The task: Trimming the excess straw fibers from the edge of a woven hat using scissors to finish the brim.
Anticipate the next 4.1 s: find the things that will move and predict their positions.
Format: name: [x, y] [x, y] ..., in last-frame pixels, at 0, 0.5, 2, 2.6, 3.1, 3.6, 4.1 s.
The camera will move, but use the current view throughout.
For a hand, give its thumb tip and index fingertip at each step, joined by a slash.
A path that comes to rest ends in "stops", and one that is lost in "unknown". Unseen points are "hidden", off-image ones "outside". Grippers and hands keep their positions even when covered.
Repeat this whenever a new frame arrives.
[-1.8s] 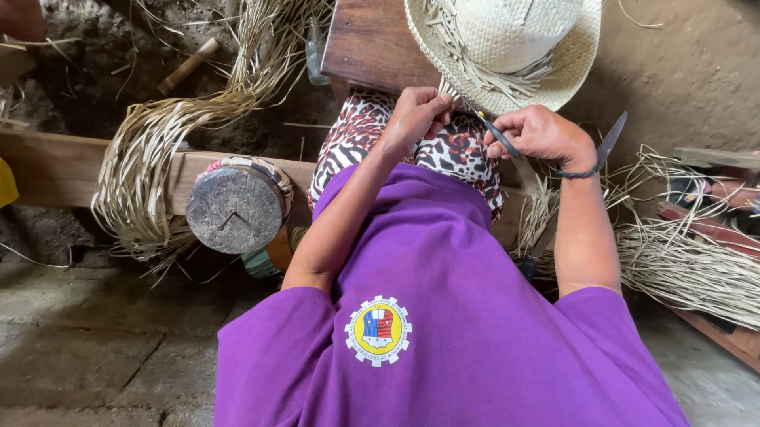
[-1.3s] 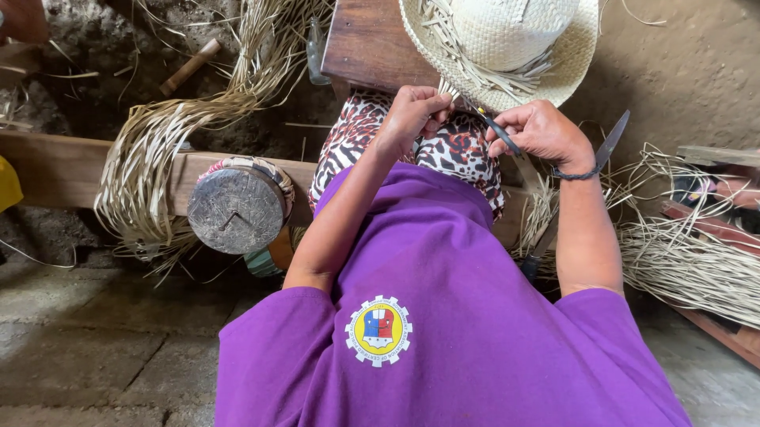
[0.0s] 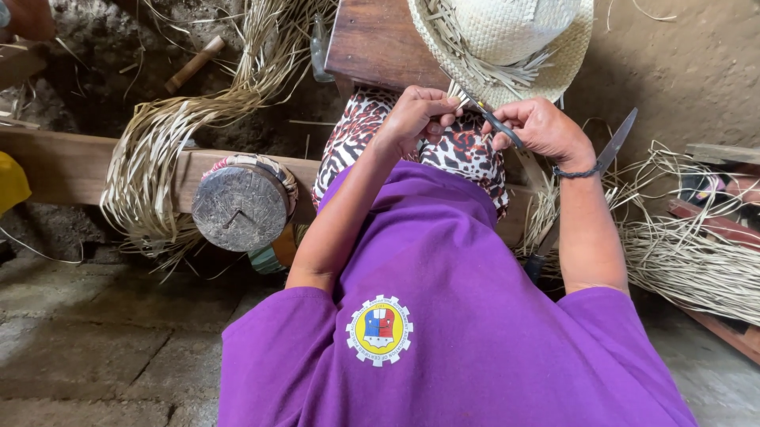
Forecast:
woven straw hat: [501, 34] [501, 35] [521, 32] [515, 36] stops
black and yellow scissors: [487, 113] [484, 115] [522, 92] [526, 96] [499, 133] [497, 129] [491, 121]
left hand: [459, 100]/[457, 112] [452, 105]/[451, 118] [453, 54]/[458, 70] [446, 84]/[446, 100] [447, 83]/[437, 106] [442, 80]/[442, 103] [447, 83]/[445, 106]
right hand: [484, 148]/[483, 130] [483, 152]/[483, 134] [506, 108]/[528, 90] [497, 137]/[529, 107] [507, 168]/[500, 160] [504, 159]/[499, 156] [496, 149]/[489, 152]

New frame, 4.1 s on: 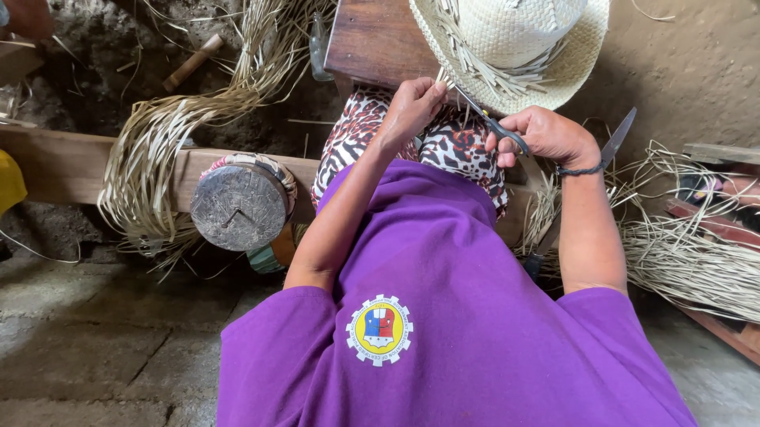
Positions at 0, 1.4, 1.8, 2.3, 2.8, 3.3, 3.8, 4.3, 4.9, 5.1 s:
black and yellow scissors: [489, 120] [479, 116] [481, 115] [480, 114] [478, 112] [481, 122] [524, 106] [514, 89] [518, 92] [505, 138]
left hand: [445, 82]/[443, 105] [449, 85]/[448, 107] [452, 85]/[448, 107] [451, 84]/[446, 106] [450, 88]/[446, 109] [424, 71]/[426, 90] [425, 31]/[420, 43] [456, 69]/[458, 82] [448, 82]/[453, 98] [443, 81]/[449, 96]
right hand: [494, 148]/[488, 150] [486, 148]/[473, 136] [485, 148]/[475, 135] [480, 146]/[475, 135] [478, 148]/[473, 135] [484, 153]/[477, 142] [504, 116]/[524, 93] [496, 103]/[522, 89] [498, 127]/[520, 87] [510, 177]/[507, 159]

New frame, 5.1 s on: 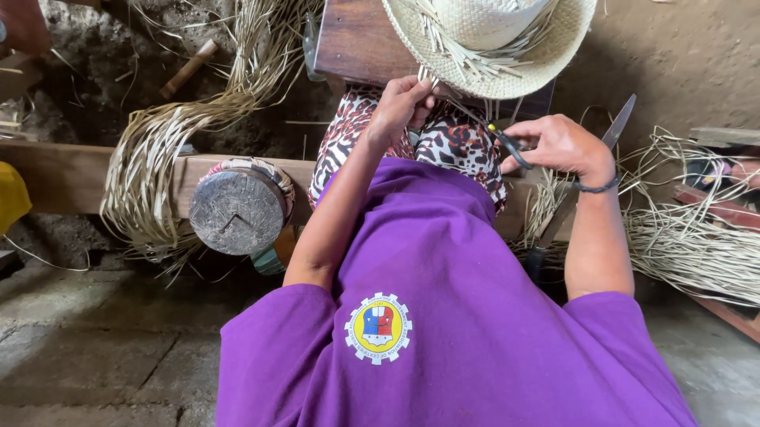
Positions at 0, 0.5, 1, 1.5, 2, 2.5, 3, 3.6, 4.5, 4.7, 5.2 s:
black and yellow scissors: [496, 133] [477, 109] [474, 106] [472, 108] [470, 107] [489, 120] [563, 68] [553, 70] [508, 79] [519, 82] [503, 83]
left hand: [432, 77]/[438, 92] [434, 79]/[437, 100] [437, 80]/[440, 101] [437, 84]/[440, 105] [433, 87]/[438, 103] [430, 39]/[428, 54] [420, 82]/[415, 109] [483, 102]/[468, 101] [457, 73]/[454, 67] [463, 74]/[461, 61] [453, 89]/[447, 101]
right hand: [503, 172]/[500, 153] [482, 142]/[476, 135] [481, 134]/[475, 131] [477, 133]/[473, 132] [471, 140]/[472, 129] [495, 157]/[488, 136] [534, 108]/[528, 85] [569, 107]/[522, 97] [492, 90]/[509, 78] [497, 96]/[515, 80] [486, 95]/[502, 82]

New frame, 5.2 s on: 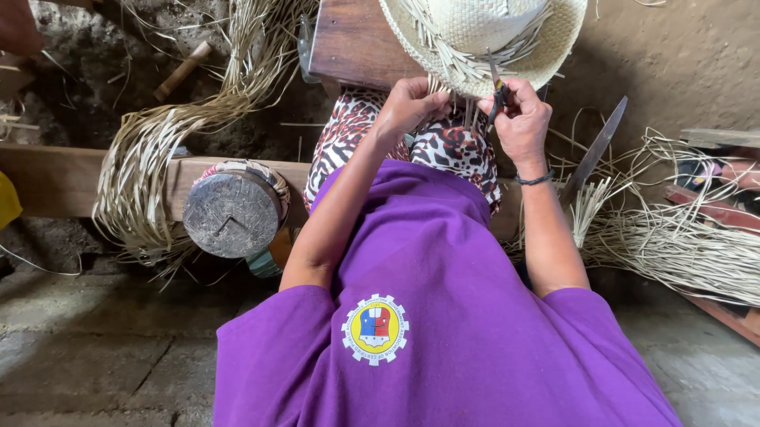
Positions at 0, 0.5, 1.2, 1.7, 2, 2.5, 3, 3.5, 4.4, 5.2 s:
woven straw hat: [483, 25] [478, 27] [477, 28] [476, 30] [479, 29] [481, 27] [483, 23] [503, 19] [494, 26] [488, 25]
black and yellow scissors: [499, 88] [490, 140] [478, 114] [475, 111] [473, 110] [474, 111] [521, 110] [518, 78] [499, 139] [478, 111]
left hand: [450, 94]/[444, 105] [431, 94]/[433, 100] [440, 91]/[442, 109] [440, 93]/[443, 106] [441, 97]/[443, 109] [434, 95]/[433, 109] [416, 44]/[433, 49] [448, 75]/[451, 69] [440, 90]/[443, 100] [436, 91]/[437, 109]
right hand: [482, 99]/[498, 87] [495, 178]/[496, 153] [487, 151]/[483, 139] [482, 149]/[479, 136] [481, 149]/[479, 134] [481, 143]/[480, 131] [511, 146]/[510, 113] [508, 97]/[525, 80] [507, 176]/[509, 148] [485, 145]/[486, 130]

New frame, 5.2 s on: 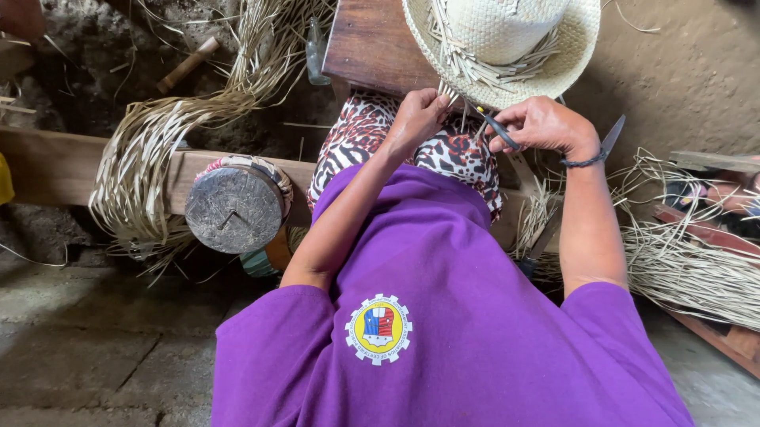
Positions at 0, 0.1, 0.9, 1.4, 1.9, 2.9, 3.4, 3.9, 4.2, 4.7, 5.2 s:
black and yellow scissors: [487, 116] [486, 116] [483, 114] [481, 119] [522, 126] [530, 93] [509, 139] [492, 121] [487, 117] stops
left hand: [446, 95]/[446, 112] [446, 96]/[445, 113] [444, 95]/[447, 108] [444, 100]/[446, 111] [454, 43]/[448, 41] [467, 98]/[448, 109] [452, 100]/[452, 109] [447, 99]/[452, 113] stops
right hand: [493, 149]/[494, 135] [492, 149]/[493, 135] [485, 151]/[487, 136] [485, 154]/[485, 139] [520, 160]/[513, 138] [502, 123]/[515, 102] [510, 178]/[512, 147] [493, 153]/[497, 139] [487, 150]/[492, 137] [481, 146]/[496, 128] [483, 153]/[491, 138]

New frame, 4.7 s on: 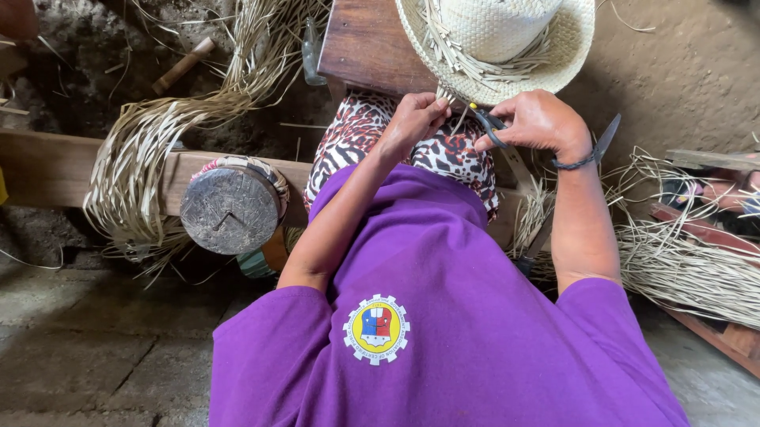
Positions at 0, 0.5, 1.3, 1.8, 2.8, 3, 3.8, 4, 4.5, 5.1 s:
black and yellow scissors: [479, 113] [480, 115] [476, 121] [526, 108] [511, 83] [521, 102] [495, 116] [492, 114] stops
left hand: [445, 99]/[447, 115] [447, 100]/[449, 116] [439, 108]/[437, 126] [445, 53]/[437, 61] [458, 106]/[452, 111] [449, 94]/[448, 104] [449, 97]/[447, 112] [450, 97]/[448, 111] [450, 99]/[450, 111] [445, 93]/[451, 109]
right hand: [477, 145]/[492, 127] [479, 152]/[487, 137] [476, 156]/[482, 142] [506, 132]/[520, 113] [496, 100]/[508, 86] [505, 142]/[524, 100] [499, 151]/[498, 141] [497, 150]/[496, 139] stops

